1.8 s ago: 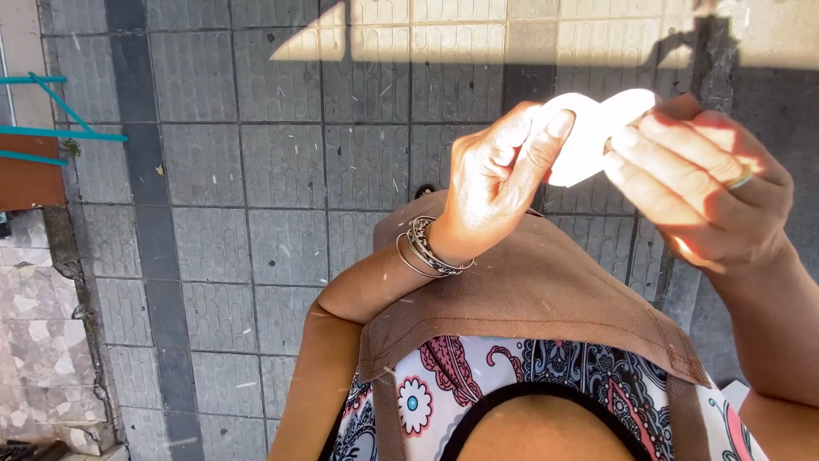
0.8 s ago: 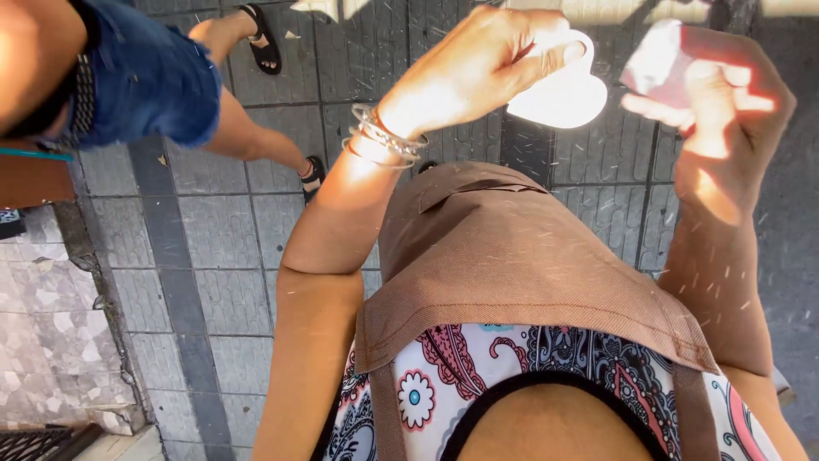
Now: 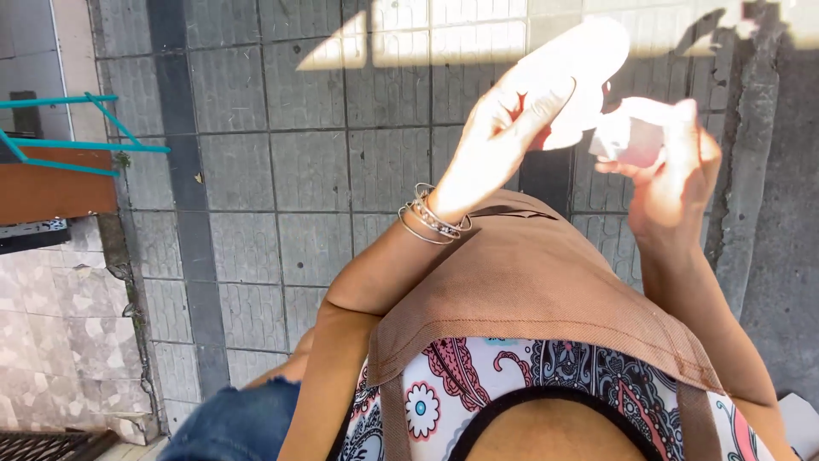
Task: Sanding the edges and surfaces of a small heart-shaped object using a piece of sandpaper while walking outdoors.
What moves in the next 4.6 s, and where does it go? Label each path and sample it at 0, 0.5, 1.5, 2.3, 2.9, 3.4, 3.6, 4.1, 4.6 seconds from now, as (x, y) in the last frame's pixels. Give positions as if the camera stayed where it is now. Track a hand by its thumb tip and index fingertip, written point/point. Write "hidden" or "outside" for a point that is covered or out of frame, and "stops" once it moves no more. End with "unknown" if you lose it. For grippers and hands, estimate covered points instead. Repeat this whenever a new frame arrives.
white heart-shaped piece: (576, 64) (626, 102) (574, 111) (574, 100) (564, 109) (557, 107) (558, 98) (563, 108) (559, 96)
piece of sandpaper: (630, 137) (680, 154) (637, 79) (612, 86) (621, 85) (571, 132) (588, 95) (617, 96) (568, 128)
left hand: (568, 90)/(591, 46) (604, 138)/(640, 76) (575, 101)/(605, 74) (555, 54)/(641, 34) (539, 64)/(616, 38) (524, 62)/(602, 38) (539, 60)/(619, 35) (525, 68)/(601, 42) (525, 55)/(603, 35)
right hand: (686, 105)/(625, 104) (725, 129)/(677, 119) (621, 130)/(597, 113) (616, 134)/(584, 114) (613, 135)/(583, 125) (563, 182)/(537, 170) (568, 162)/(548, 140) (596, 148)/(577, 138) (555, 183)/(540, 176)

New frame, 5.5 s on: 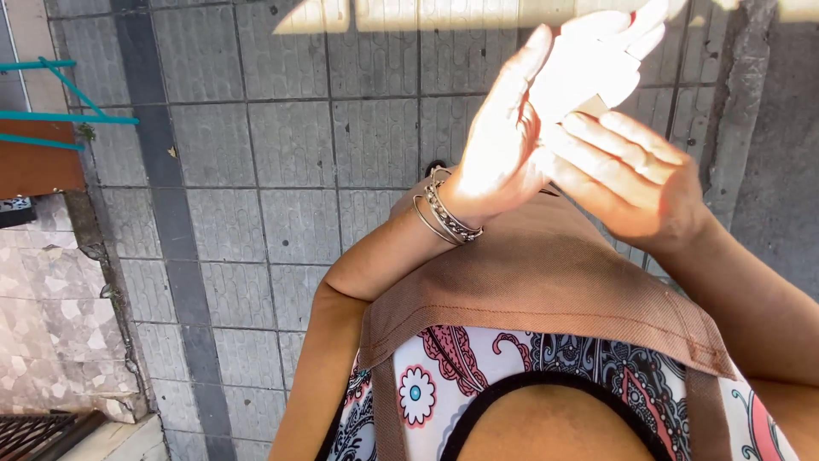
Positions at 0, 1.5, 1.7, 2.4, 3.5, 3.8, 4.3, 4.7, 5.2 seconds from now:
white heart-shaped piece: (578, 70) (576, 81) (581, 71) (581, 70) (587, 61) (587, 60) (621, 86) (723, 115) (746, 145)
piece of sandpaper: (587, 111) (593, 120) (590, 97) (594, 117) (605, 82) (624, 78) (684, 105) (762, 146) (782, 180)
left hand: (542, 34)/(626, 20) (540, 42)/(618, 38) (546, 43)/(632, 34) (538, 39)/(614, 35) (548, 35)/(622, 38) (548, 30)/(620, 37) (597, 38)/(683, 51) (713, 63)/(766, 99) (763, 91)/(816, 140)
right hand: (570, 176)/(546, 162) (571, 182)/(553, 175) (569, 172)/(542, 150) (572, 180)/(546, 166) (578, 159)/(552, 138) (587, 148)/(567, 129) (644, 155)/(621, 146) (725, 175)/(685, 179) (746, 219)/(728, 196)

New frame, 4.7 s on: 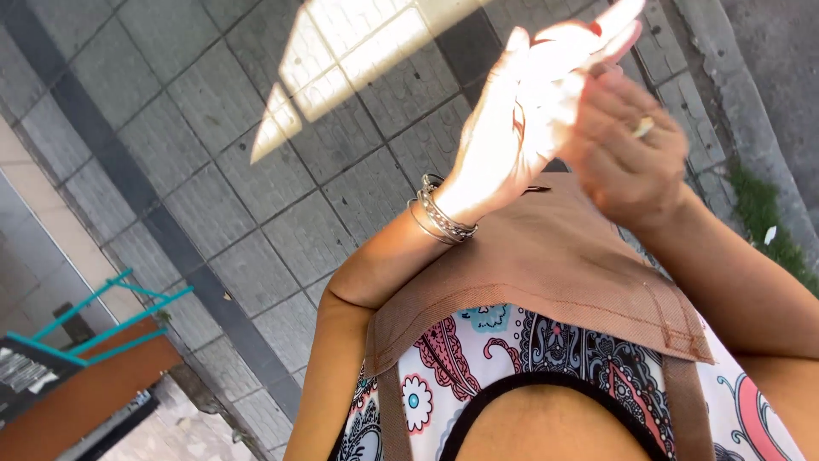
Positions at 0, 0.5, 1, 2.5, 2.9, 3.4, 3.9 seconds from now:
white heart-shaped piece: (557, 67) (586, 83) (563, 72) (552, 75) (542, 81) (537, 67) (536, 83)
piece of sandpaper: (594, 79) (631, 97) (583, 111) (568, 104) (589, 100) (559, 94) (679, 41)
left hand: (516, 35)/(581, 34) (567, 35)/(639, 46) (519, 29)/(594, 38) (510, 36)/(591, 43) (495, 40)/(583, 51) (489, 31)/(565, 35) (472, 30)/(548, 33)
right hand: (578, 122)/(559, 137) (625, 145)/(598, 134) (564, 173)/(541, 160) (552, 178)/(540, 166) (579, 167)/(551, 155) (544, 173)/(529, 162) (636, 84)/(639, 80)

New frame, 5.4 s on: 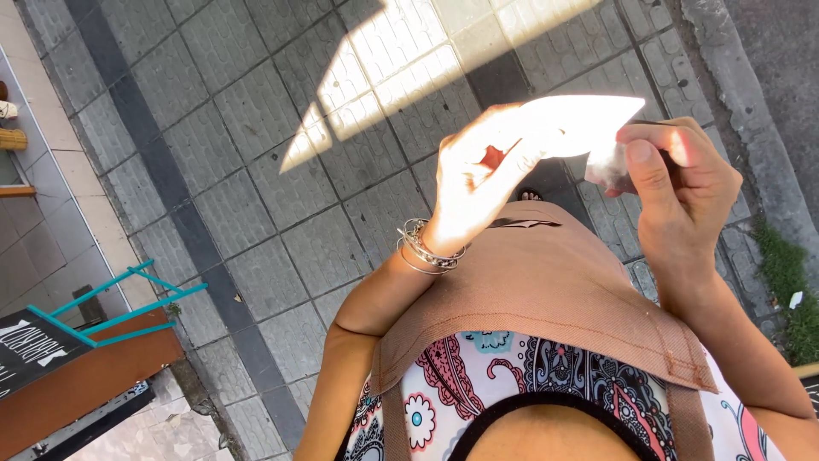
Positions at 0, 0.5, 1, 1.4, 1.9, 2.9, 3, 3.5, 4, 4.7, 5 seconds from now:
white heart-shaped piece: (578, 123) (586, 134) (578, 119) (576, 111) (579, 115) (568, 128) (569, 130) (584, 138) (556, 111) stops
piece of sandpaper: (614, 164) (614, 179) (650, 154) (653, 107) (663, 90) (639, 98) (621, 125) (596, 90) (597, 83) (607, 114) (607, 118)
left hand: (539, 144)/(544, 118) (550, 158)/(551, 135) (546, 147)/(530, 120) (547, 131)/(557, 92) (554, 140)/(561, 127) (535, 146)/(538, 131) (537, 149)/(540, 130) (554, 155)/(555, 138) (518, 133)/(519, 107) (517, 126)/(533, 108) (522, 137)/(544, 116)
right hand: (636, 142)/(617, 147) (611, 163)/(609, 158) (637, 151)/(666, 115) (618, 147)/(616, 144) (637, 150)/(612, 144) (662, 130)/(645, 110) (640, 150)/(628, 125) (625, 115)/(605, 94) (622, 112)/(602, 84) (629, 164)/(621, 124) (598, 181)/(617, 140)

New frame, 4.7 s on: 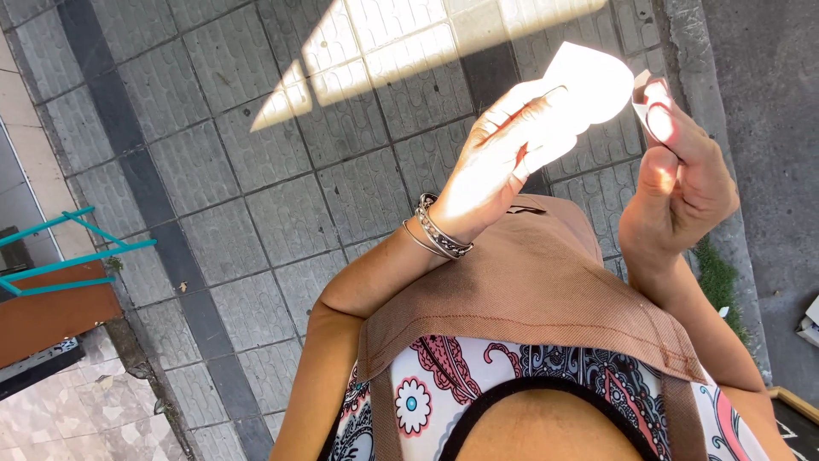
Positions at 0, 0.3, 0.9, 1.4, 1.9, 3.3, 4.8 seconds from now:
white heart-shaped piece: (585, 87) (587, 91) (568, 110) (562, 120) (528, 118) (401, 162) (423, 119)
piece of sandpaper: (646, 102) (640, 108) (623, 88) (607, 63) (554, 90) (368, 144) (456, 111)
left hand: (546, 105)/(565, 89) (548, 117)/(570, 100) (535, 127)/(553, 106) (530, 126)/(550, 105) (520, 113)/(532, 97) (386, 163)/(397, 142) (434, 144)/(418, 119)
right hand: (661, 156)/(655, 116) (621, 171)/(643, 134) (631, 139)/(614, 131) (630, 99)/(608, 71) (560, 113)/(559, 103) (399, 138)/(372, 142) (469, 111)/(461, 111)

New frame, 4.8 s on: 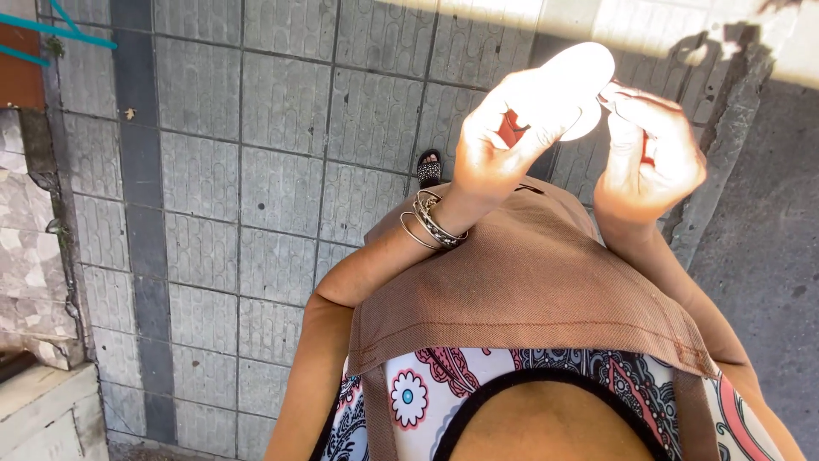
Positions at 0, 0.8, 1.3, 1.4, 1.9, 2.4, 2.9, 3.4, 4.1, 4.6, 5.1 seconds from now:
white heart-shaped piece: (572, 87) (587, 89) (591, 92) (590, 95) (594, 95) (595, 92) (593, 92) (601, 90) (614, 81) (618, 83) (646, 97)
piece of sandpaper: (609, 99) (623, 101) (627, 104) (623, 111) (628, 111) (632, 114) (642, 102) (661, 91) (608, 128) (618, 129) (690, 101)
left hand: (566, 121)/(564, 83) (576, 121)/(569, 99) (577, 124)/(570, 99) (577, 124)/(568, 104) (581, 123)/(576, 101) (587, 122)/(580, 100) (593, 116)/(582, 91) (597, 112)/(592, 78) (601, 108)/(589, 80) (612, 111)/(591, 95) (618, 111)/(624, 82)
right hand: (625, 106)/(614, 101) (637, 113)/(629, 107) (634, 118)/(634, 106) (643, 126)/(632, 117) (639, 125)/(636, 120) (642, 129)/(642, 125) (649, 114)/(641, 105) (662, 119)/(674, 93) (607, 149)/(627, 124) (623, 151)/(639, 126) (669, 157)/(642, 141)

